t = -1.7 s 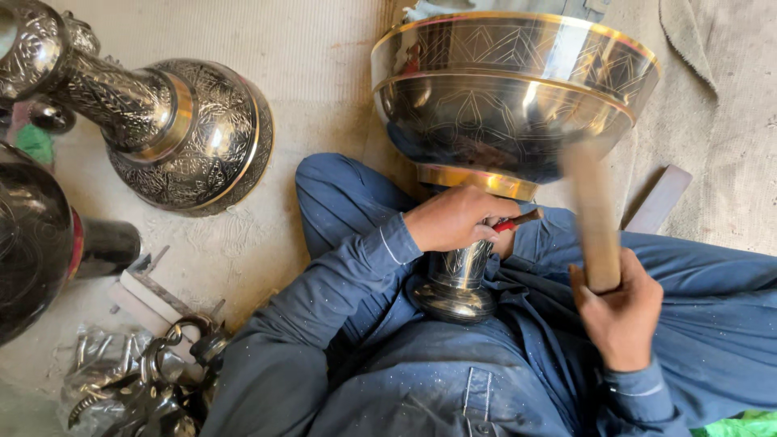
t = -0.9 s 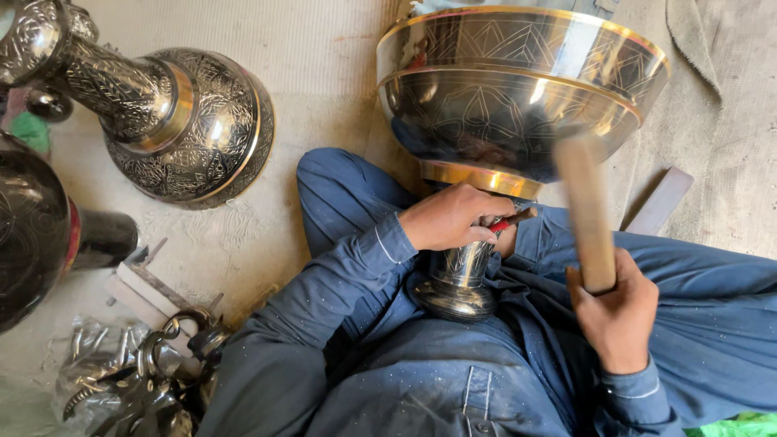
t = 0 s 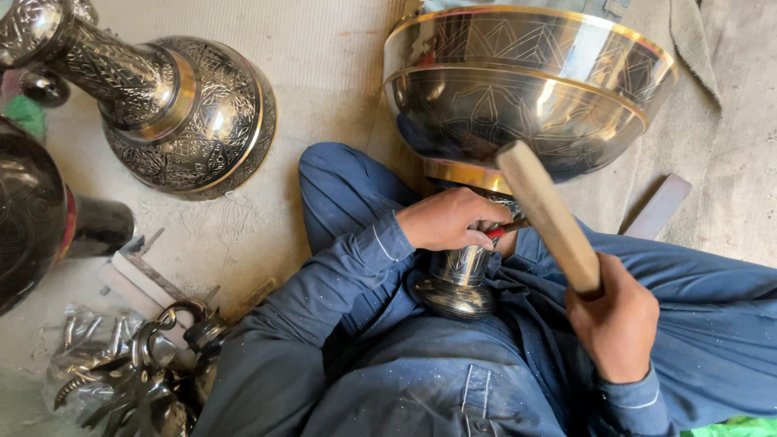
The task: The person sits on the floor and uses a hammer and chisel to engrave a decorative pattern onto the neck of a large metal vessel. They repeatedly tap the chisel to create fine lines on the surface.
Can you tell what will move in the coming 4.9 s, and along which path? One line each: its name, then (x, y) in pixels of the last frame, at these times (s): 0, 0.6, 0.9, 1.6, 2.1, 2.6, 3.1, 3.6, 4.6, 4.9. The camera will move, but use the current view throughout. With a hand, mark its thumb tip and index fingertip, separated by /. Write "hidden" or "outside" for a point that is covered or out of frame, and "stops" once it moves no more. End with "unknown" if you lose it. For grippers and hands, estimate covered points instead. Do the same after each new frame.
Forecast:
large black and gold engraved metal vessel: (510, 121) (514, 119) (514, 135) (516, 121) (532, 105) (533, 104) (539, 103) (521, 117) (488, 132) (480, 123)
small chisel with red grip: (503, 229) (521, 179) (606, 9) outside outside outside outside outside (405, 121) (442, 197)
wooden hammer stick: (552, 221) (599, 213) (571, 219) (553, 235) (564, 227) (576, 240) (569, 229) (568, 236) (593, 223) (656, 186)
left hand: (490, 251)/(505, 226) (515, 196)/(518, 176) (612, 33)/outside outside outside outside outside outside (413, 124)/(419, 119) (462, 209)/(448, 188)
right hand: (562, 283)/(576, 262) (548, 279)/(565, 263) (518, 278)/(534, 270) (495, 289)/(511, 269) (502, 278)/(508, 270) (517, 273)/(523, 269) (517, 268)/(522, 262) (511, 277)/(518, 270) (526, 268)/(534, 244) (583, 254)/(615, 221)

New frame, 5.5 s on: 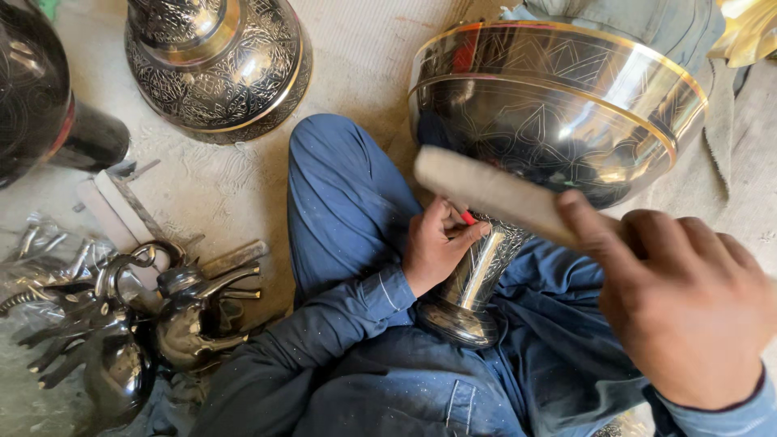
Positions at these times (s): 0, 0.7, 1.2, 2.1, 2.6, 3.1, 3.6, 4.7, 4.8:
small chisel with red grip: (467, 217) (532, 228) (515, 208) (536, 229) (495, 203) (479, 210) (468, 208) (544, 228) (542, 230)
wooden hammer stick: (522, 204) (605, 232) (622, 234) (653, 262) (574, 194) (527, 188) (524, 166) (658, 269) (638, 273)
left hand: (485, 225)/(465, 214) (516, 249)/(547, 216) (511, 229)/(528, 190) (513, 250)/(554, 218) (502, 224)/(500, 187) (492, 227)/(480, 207) (490, 221)/(468, 210) (526, 248)/(557, 222) (524, 248)/(554, 222)
right hand: (618, 252)/(585, 194) (643, 306)/(655, 254) (652, 304)/(675, 253) (621, 321)/(657, 285) (657, 255)/(645, 186) (628, 224)/(566, 164) (620, 208)/(579, 157) (644, 336)/(682, 301) (640, 333)/(681, 299)

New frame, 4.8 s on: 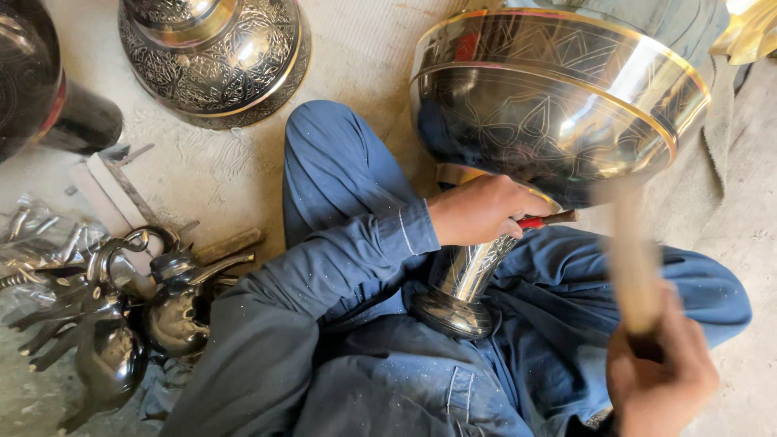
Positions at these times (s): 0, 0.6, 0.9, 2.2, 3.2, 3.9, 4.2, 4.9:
small chisel with red grip: (539, 221) (523, 214) (526, 216) (472, 206) (525, 215) (477, 205) (462, 208) (495, 206)
wooden hammer stick: (633, 265) (648, 253) (630, 248) (533, 178) (651, 232) (626, 241) (583, 206) (560, 194)
left hand: (521, 239)/(551, 213) (511, 235)/(535, 200) (508, 236)/(535, 202) (488, 223)/(474, 201) (512, 237)/(531, 203) (494, 219)/(479, 203) (484, 220)/(462, 205) (504, 225)/(495, 208)
right hand: (632, 324)/(674, 291) (620, 308)/(664, 275) (636, 305)/(672, 266) (617, 231)/(583, 174) (665, 320)/(681, 264) (615, 293)/(659, 262) (643, 267)/(652, 230) (668, 274)/(635, 215)

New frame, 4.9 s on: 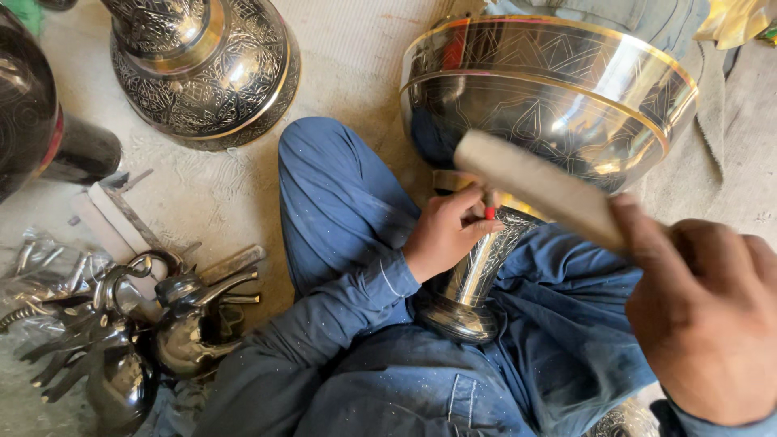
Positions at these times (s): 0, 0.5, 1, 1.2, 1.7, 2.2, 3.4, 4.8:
small chisel with red grip: (490, 209) (537, 220) (540, 245) (521, 222) (532, 241) (513, 206) hidden (441, 75)
wooden hammer stick: (552, 194) (667, 260) (599, 295) (614, 287) (628, 294) (660, 227) (484, 204) (593, 246)
left hand: (500, 227)/(490, 210) (522, 240)/(543, 214) (510, 258)/(537, 242) (506, 245)/(542, 208) (506, 255)/(542, 236) (503, 232)/(518, 197) (443, 202)/(437, 190) (452, 78)/(454, 69)
right hand: (665, 267)/(627, 211) (649, 328)/(684, 289) (600, 356)/(628, 324) (599, 339)/(635, 315) (618, 340)/(653, 319) (648, 291)/(675, 249) (595, 235)/(558, 179) (538, 266)/(552, 254)

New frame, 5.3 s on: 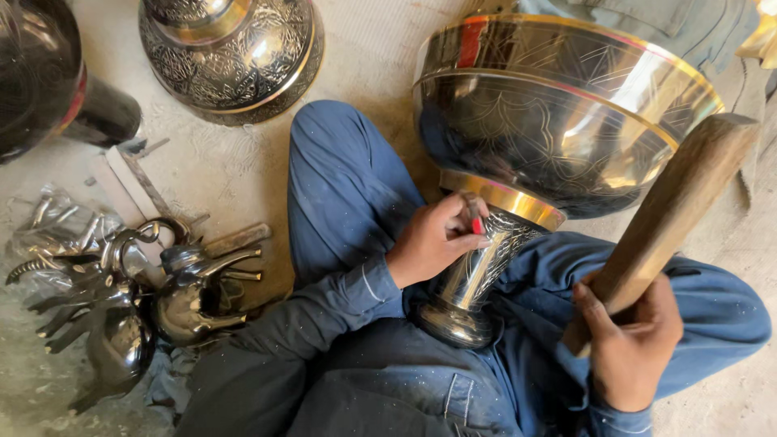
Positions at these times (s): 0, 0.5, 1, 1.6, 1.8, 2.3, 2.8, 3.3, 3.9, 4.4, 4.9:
small chisel with red grip: (476, 221) (492, 222) (490, 223) (489, 231) (490, 232) (493, 237) (495, 246) (502, 252) (521, 259) (485, 215) (492, 223)
wooden hammer stick: (662, 225) (576, 195) (565, 197) (560, 217) (560, 221) (597, 215) (562, 244) (570, 259) (606, 260) (604, 252) (596, 228)
left hand: (485, 242)/(483, 216) (494, 245)/(495, 224) (498, 245)/(489, 225) (497, 250)/(487, 233) (497, 251)/(484, 236) (498, 255)/(491, 237) (502, 262)/(493, 247) (504, 269)/(508, 242) (509, 282)/(520, 259) (490, 242)/(491, 216) (492, 245)/(493, 219)
right hand: (578, 285)/(604, 273) (648, 270)/(643, 203) (645, 286)/(619, 225) (639, 291)/(628, 225) (643, 290)/(629, 226) (644, 297)/(636, 235) (635, 306)/(626, 252) (639, 333)/(638, 273) (618, 328)/(632, 276) (601, 313)/(637, 269) (604, 283)/(644, 238)

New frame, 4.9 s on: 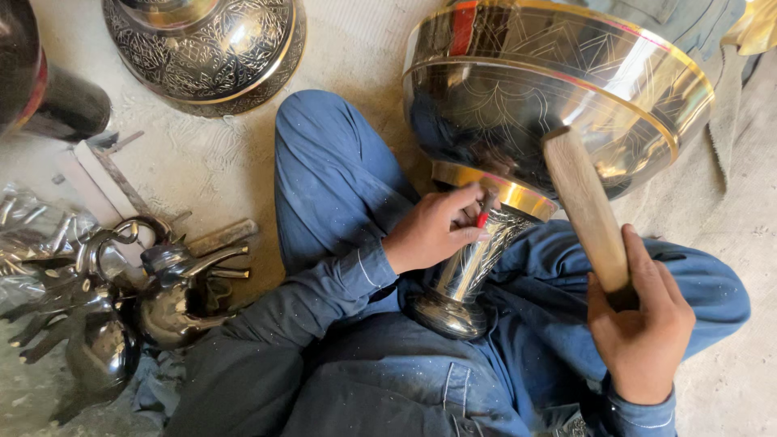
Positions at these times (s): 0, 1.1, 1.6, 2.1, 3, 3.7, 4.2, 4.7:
small chisel with red grip: (484, 212) (504, 229) (472, 215) (474, 220) (494, 228) (504, 236) (502, 237) (495, 227)
wooden hammer stick: (589, 216) (577, 233) (555, 183) (533, 213) (567, 229) (573, 247) (576, 239) (580, 231)
left hand: (485, 235)/(485, 209) (491, 246)/(512, 215) (479, 238)/(472, 222) (478, 241)/(475, 220) (489, 243)/(501, 208) (494, 254)/(519, 219) (493, 253)/(514, 224) (483, 247)/(497, 215)
right hand: (597, 270)/(636, 225) (626, 303)/(636, 247) (623, 265)/(611, 199) (621, 259)/(590, 199) (643, 291)/(642, 235) (625, 311)/(639, 264) (611, 298)/(629, 254) (630, 302)/(644, 249)

